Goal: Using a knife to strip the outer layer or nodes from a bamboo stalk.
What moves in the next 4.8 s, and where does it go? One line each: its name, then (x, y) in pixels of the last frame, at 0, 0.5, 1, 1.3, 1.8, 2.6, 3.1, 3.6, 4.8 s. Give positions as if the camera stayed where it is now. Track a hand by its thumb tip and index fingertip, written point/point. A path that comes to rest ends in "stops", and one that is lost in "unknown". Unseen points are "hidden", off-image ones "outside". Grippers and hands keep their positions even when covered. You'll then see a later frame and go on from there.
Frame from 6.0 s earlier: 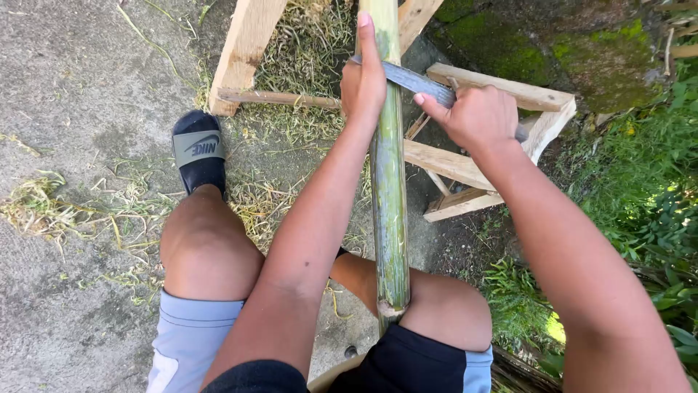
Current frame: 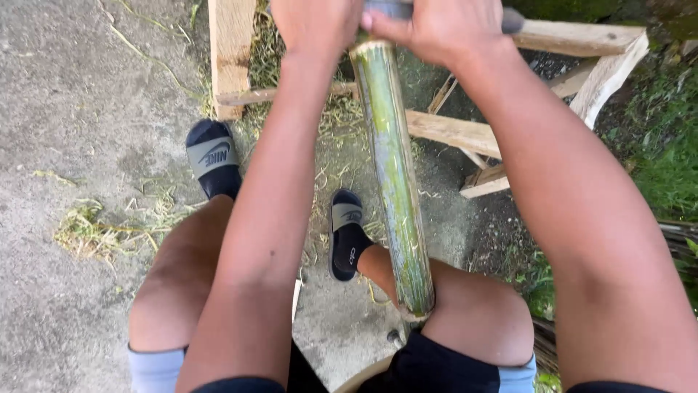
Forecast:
green bamboo stalk: (394, 164) (393, 160) (393, 155) (397, 154) (395, 158) (395, 160) (400, 157) (398, 150) (392, 161)
long steel knife: (409, 11) (402, 1) (410, 12) (418, 37) (412, 33) (404, 23) (408, 4) outside (415, 50)
right hand: (368, 40)/(422, 24) (366, 36)/(418, 23) (366, 46)/(430, 25) (381, 58)/(446, 43) (373, 53)/(439, 36) (366, 47)/(429, 26) (361, 26)/outside (370, 29)/(437, 8) (377, 73)/(444, 56)

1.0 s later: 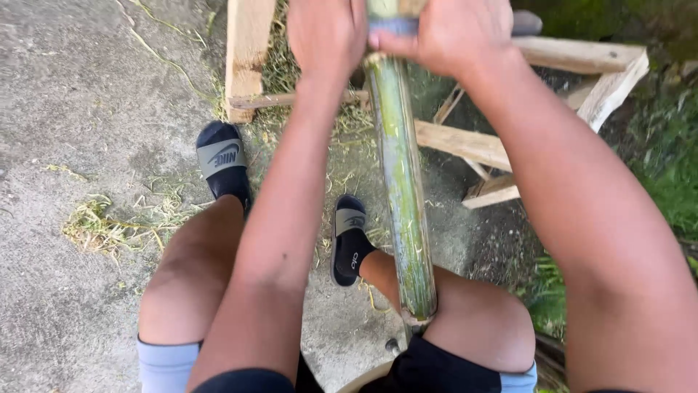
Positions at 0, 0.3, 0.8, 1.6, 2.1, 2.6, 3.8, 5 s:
long steel knife: (420, 25) (428, 49) (421, 45) (414, 35) (418, 17) (419, 11) (424, 61) (422, 57)
left hand: outside/(345, 5) outside/(361, 11) outside/(359, 9) outside/(352, 12) outside/(353, 1) outside (362, 10)/outside (358, 5)/(359, 8)
right hand: (377, 57)/(439, 38) (390, 68)/(454, 56) (383, 64)/(447, 49) (376, 58)/(438, 39) (372, 38)/(426, 6) (381, 40)/(446, 22) (386, 83)/(452, 68) (387, 77)/(456, 55)

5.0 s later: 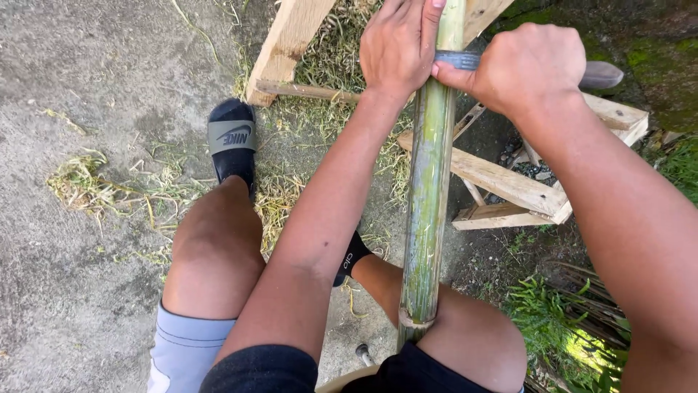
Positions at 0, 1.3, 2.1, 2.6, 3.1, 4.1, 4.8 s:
green bamboo stalk: (430, 169) (434, 168) (437, 169) (437, 161) (432, 154) (422, 139) (435, 140)
long steel knife: (478, 62) (479, 10) (485, 35) (486, 21) (538, 46) (481, 59) outside
right hand: (440, 75)/(508, 68) (440, 24)/(493, 4) (446, 52)/(517, 36) (447, 39)/(518, 23) (550, 49)/(529, 113) (462, 75)/(504, 82) (481, 18)/(540, 20)

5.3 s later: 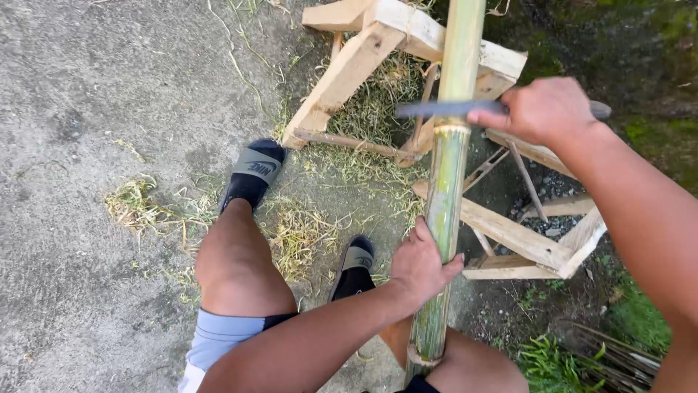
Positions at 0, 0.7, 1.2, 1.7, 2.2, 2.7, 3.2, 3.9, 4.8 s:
green bamboo stalk: (446, 186) (444, 189) (443, 193) (445, 194) (443, 194) (444, 196) (446, 197) (448, 193) (416, 177)
long steel knife: (491, 109) (480, 120) (469, 128) (472, 117) (472, 129) (468, 125) (469, 125) (479, 105) (460, 230)
left hand: (460, 256)/(415, 215) (459, 257)/(419, 222) (460, 260)/(416, 220) (459, 260)/(416, 221) (458, 261)/(418, 224) (460, 263)/(419, 226) (462, 263)/(420, 226) (462, 259)/(422, 225) (432, 190)/(425, 178)
right hand: (476, 105)/(523, 111) (476, 113)/(505, 125) (471, 126)/(476, 139) (471, 129)/(483, 145) (469, 132)/(479, 147) (466, 132)/(480, 146) (470, 119)/(482, 137) (481, 112)/(494, 136) (431, 241)/(422, 254)

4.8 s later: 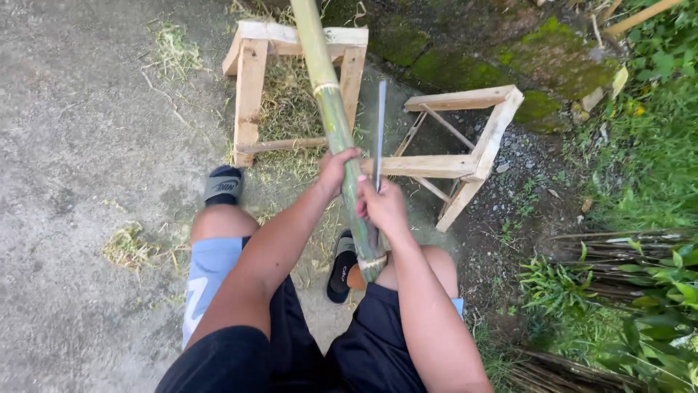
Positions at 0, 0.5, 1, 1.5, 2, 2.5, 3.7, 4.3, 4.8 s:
green bamboo stalk: (344, 147) (344, 150) (341, 146) (345, 144) (355, 145) (356, 152) stops
long steel knife: (377, 164) (402, 148) (367, 147) (378, 144) (360, 85) (359, 88) (351, 96) (352, 82) (359, 90)
left hand: (356, 150)/(354, 148) (364, 156)/(342, 153) (359, 155)/(339, 154) (362, 146)/(337, 152) (332, 99)/(338, 106) (302, 80)/(332, 102) (297, 70)/(328, 92) (293, 67)/(327, 89) (301, 73)/(331, 98)
right hand: (359, 180)/(360, 196) (388, 172)/(393, 190) (364, 157)/(375, 170) (374, 160)/(389, 169) (342, 98)/(385, 96) (340, 104)/(385, 95) (331, 100)/(374, 105) (332, 92)/(377, 91) (339, 102)/(383, 100)

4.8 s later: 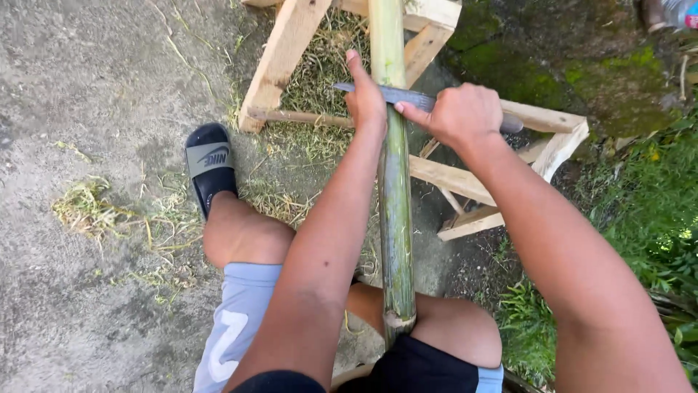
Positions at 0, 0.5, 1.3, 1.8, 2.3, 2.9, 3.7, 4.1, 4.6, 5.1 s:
green bamboo stalk: (395, 171) (393, 172) (394, 179) (392, 178) (392, 181) (390, 185) (391, 184) (392, 183) (395, 173) (394, 181)
long steel knife: (425, 103) (427, 102) (420, 107) (423, 100) (420, 102) (421, 101) (424, 94) (421, 96) (416, 94) (412, 97)
left hand: (351, 52)/(372, 85) (356, 53)/(379, 82) (358, 46)/(377, 87) (350, 47)/(375, 81) (350, 47)/(372, 86) (347, 50)/(369, 86) (346, 55)/(370, 86) (345, 47)/(373, 81) (336, 53)/(378, 82) (336, 59)/(372, 90)
right hand: (397, 113)/(449, 121) (398, 112)/(450, 121) (396, 112)/(441, 126) (396, 108)/(446, 120) (392, 110)/(444, 121) (392, 109)/(445, 117) (396, 106)/(450, 110) (392, 105)/(444, 114) (386, 103)/(440, 107) (384, 109)/(436, 108)

